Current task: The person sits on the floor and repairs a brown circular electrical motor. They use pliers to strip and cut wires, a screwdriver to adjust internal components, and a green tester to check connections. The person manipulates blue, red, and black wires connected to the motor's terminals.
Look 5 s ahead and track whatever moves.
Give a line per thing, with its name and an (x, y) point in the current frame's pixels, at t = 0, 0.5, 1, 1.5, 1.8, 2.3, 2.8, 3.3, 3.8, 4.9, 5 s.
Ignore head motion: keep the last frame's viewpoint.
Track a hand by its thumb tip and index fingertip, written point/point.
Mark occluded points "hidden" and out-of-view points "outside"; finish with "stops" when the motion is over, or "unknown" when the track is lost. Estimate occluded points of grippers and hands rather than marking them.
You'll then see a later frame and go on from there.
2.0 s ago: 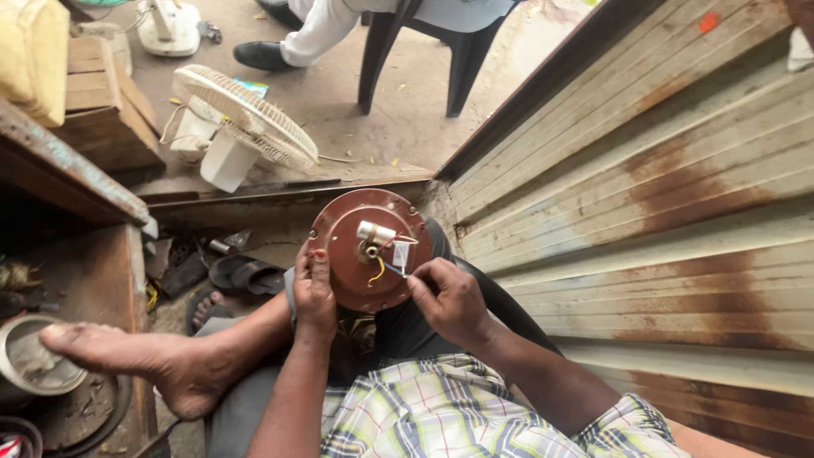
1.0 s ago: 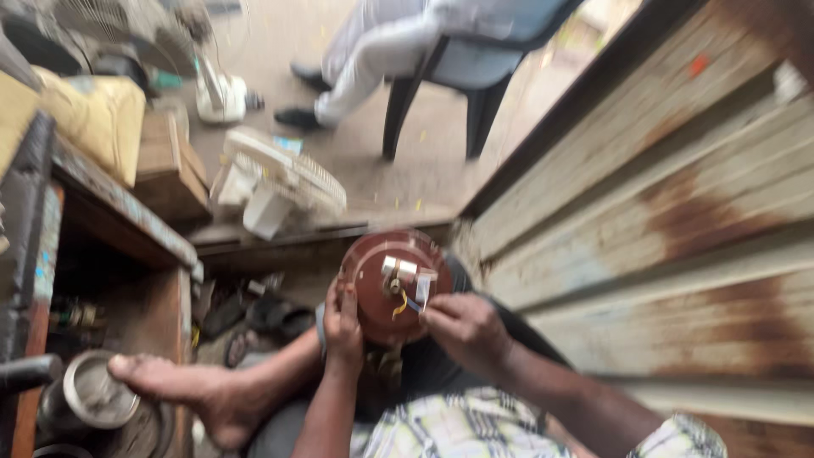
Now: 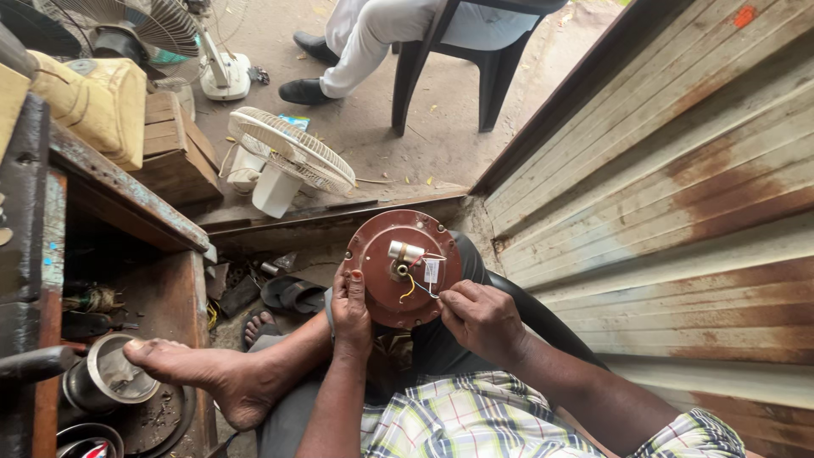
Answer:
brown circular fan motor: (402, 268) (404, 277) (396, 281) (397, 285) (399, 285) (407, 287) (397, 281) (364, 279) (329, 312) (353, 284) (354, 281)
left hand: (356, 275)/(355, 256) (356, 281)/(356, 262) (352, 284)/(353, 266) (351, 288)/(352, 271) (351, 289)/(352, 272) (358, 290)/(361, 271) (347, 288)/(351, 268) (328, 279)/(359, 263) (314, 281)/(345, 261) (328, 293)/(352, 280) (320, 297)/(345, 279)
right hand: (440, 302)/(442, 297) (445, 302)/(441, 317) (425, 318)/(426, 312) (426, 318)/(434, 312) (429, 317)/(436, 320) (450, 305)/(445, 324) (438, 322)/(451, 287) (388, 348)/(388, 302) (336, 397)/(322, 380) (386, 262)/(359, 253) (389, 253)/(361, 261)

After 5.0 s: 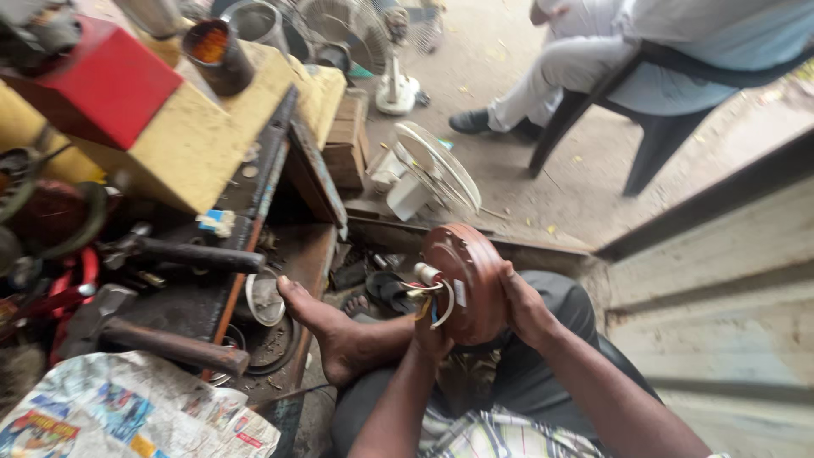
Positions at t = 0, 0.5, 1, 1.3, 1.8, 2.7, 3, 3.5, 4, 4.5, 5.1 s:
brown circular fan motor: (463, 284) (461, 281) (438, 294) (434, 298) (433, 294) (437, 283) (442, 286) (434, 284) (440, 323) (432, 288) (431, 290)
left hand: (425, 290)/(451, 281) (418, 300)/(422, 274) (405, 319)/(401, 291) (401, 322)/(400, 296) (399, 318)/(399, 293) (394, 298)/(403, 272) (396, 311)/(401, 281) (392, 305)/(407, 281) (396, 336)/(400, 307) (389, 308)/(400, 282) (385, 310)/(401, 286)
right hand: (509, 265)/(476, 267) (516, 254)/(477, 253) (486, 256)/(452, 259) (480, 257)/(444, 269) (480, 259)/(443, 267) (488, 259)/(452, 250) (487, 263)/(450, 260) (486, 249)/(450, 253) (483, 292)/(450, 275) (481, 255)/(450, 245) (479, 260)/(446, 259)

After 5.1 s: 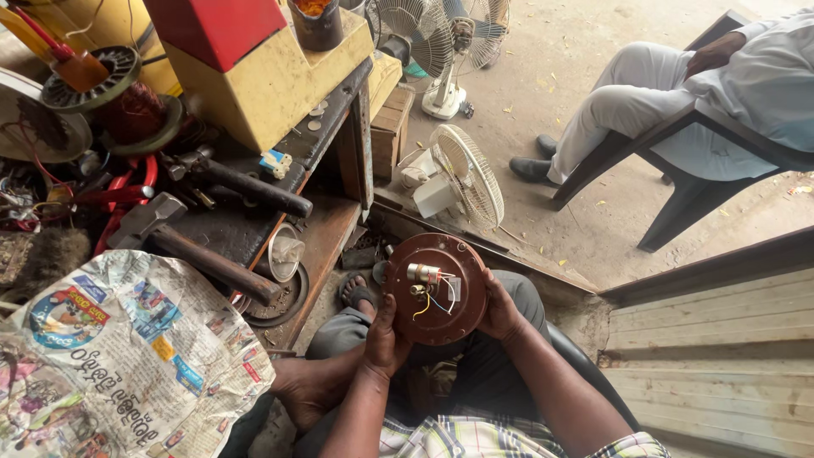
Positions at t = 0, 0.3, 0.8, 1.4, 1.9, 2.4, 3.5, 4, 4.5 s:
brown circular fan motor: (435, 289) (433, 281) (450, 291) (447, 302) (446, 298) (429, 304) (436, 301) (430, 301) (438, 299)
left hand: (388, 297)/(406, 279) (390, 284)/(411, 267) (396, 301)/(419, 284) (394, 307)/(414, 286) (393, 302)/(424, 289) (381, 306)/(404, 293) (386, 297)/(412, 287) (384, 304)/(406, 290) (390, 298)/(414, 285)
right hand: (488, 270)/(454, 263) (504, 275)/(470, 249) (511, 278)/(479, 275) (506, 294)/(471, 285) (507, 289)/(465, 281) (480, 282)/(449, 275) (493, 288)/(449, 272) (482, 282)/(449, 281) (490, 283)/(456, 279)

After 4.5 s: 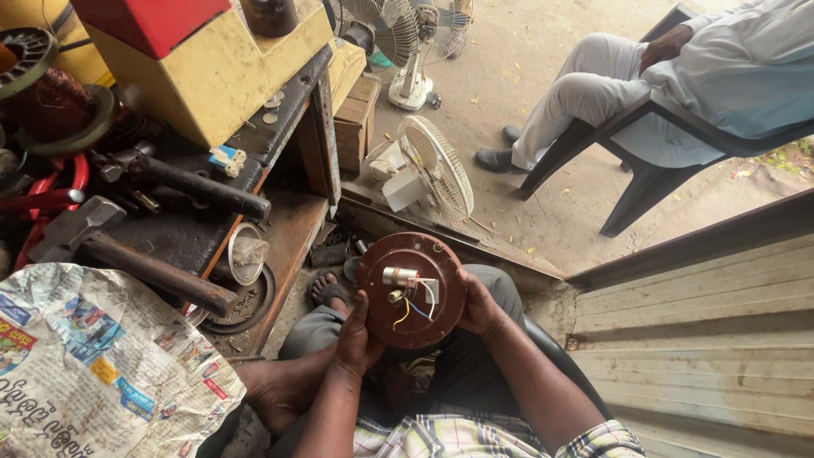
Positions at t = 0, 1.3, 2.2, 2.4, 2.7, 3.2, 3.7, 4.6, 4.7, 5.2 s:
brown circular fan motor: (410, 290) (477, 284) (531, 308) (537, 308) (541, 308) (539, 307) (472, 267) (242, 397) (207, 407) (110, 418)
left hand: (360, 293)/(385, 277) (433, 272)/(460, 261) (490, 282)/(511, 281) (496, 281)/(517, 284) (500, 279)/(522, 282) (501, 279)/(520, 279) (433, 255)/(453, 246) (202, 438)/(208, 393) (200, 438)/(206, 393) (236, 378)/(244, 344)
right hand: (460, 271)/(427, 268) (535, 281)/(499, 269) (594, 313)/(560, 289) (601, 313)/(566, 291) (604, 315)/(570, 290) (604, 314)/(570, 290) (538, 259)/(505, 237) (336, 400)/(304, 313) (318, 438)/(293, 347) outside/(196, 415)

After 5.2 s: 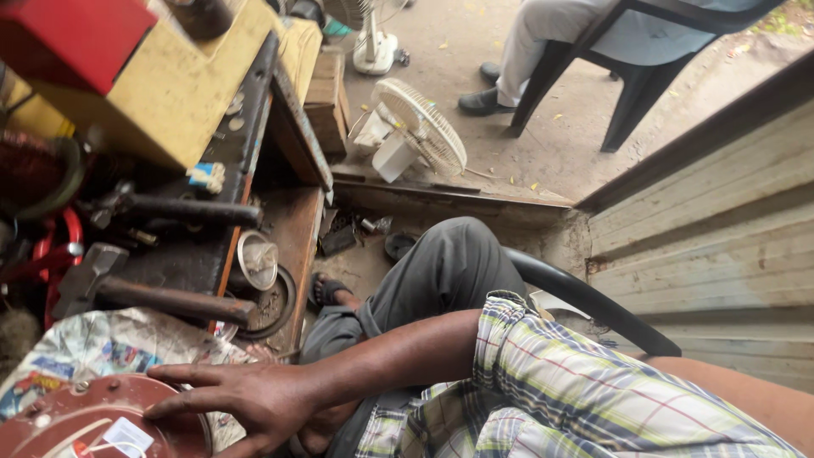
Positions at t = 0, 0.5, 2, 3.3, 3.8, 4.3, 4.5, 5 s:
brown circular fan motor: (102, 430) (210, 356) (108, 441) stops
blue test lead wires: hidden hidden outside (366, 454) (445, 321) (382, 436) outside outside
left hand: (204, 375)/(213, 343) (121, 429)/(143, 399) outside outside (255, 450)/(276, 437) outside/(263, 445) outside/(250, 416) outside/(261, 451)
right hand: outside/(158, 412) (286, 387)/(230, 342) outside outside (448, 16)/(427, 28) (360, 432)/(351, 432) outside outside

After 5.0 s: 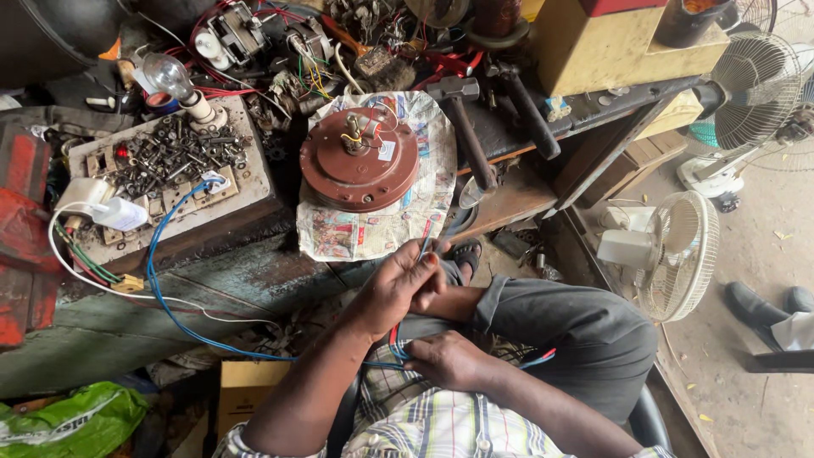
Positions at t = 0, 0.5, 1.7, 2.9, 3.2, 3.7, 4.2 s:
blue test lead wires: (388, 364) (338, 356) (335, 328) (346, 329) (345, 325) (347, 328) (353, 332)
left hand: (429, 258)/(448, 255) (415, 283)/(414, 269) (215, 191)/(208, 177) (310, 195)/(309, 187) (320, 194)/(318, 185) (327, 198)/(325, 188) (296, 171)/(298, 169)
right hand: (406, 373)/(416, 359) (457, 224)/(461, 219) (527, 216)/(530, 194) (460, 194)/(462, 188) (443, 198)/(445, 190) (441, 199)/(441, 193) (450, 189)/(452, 183)

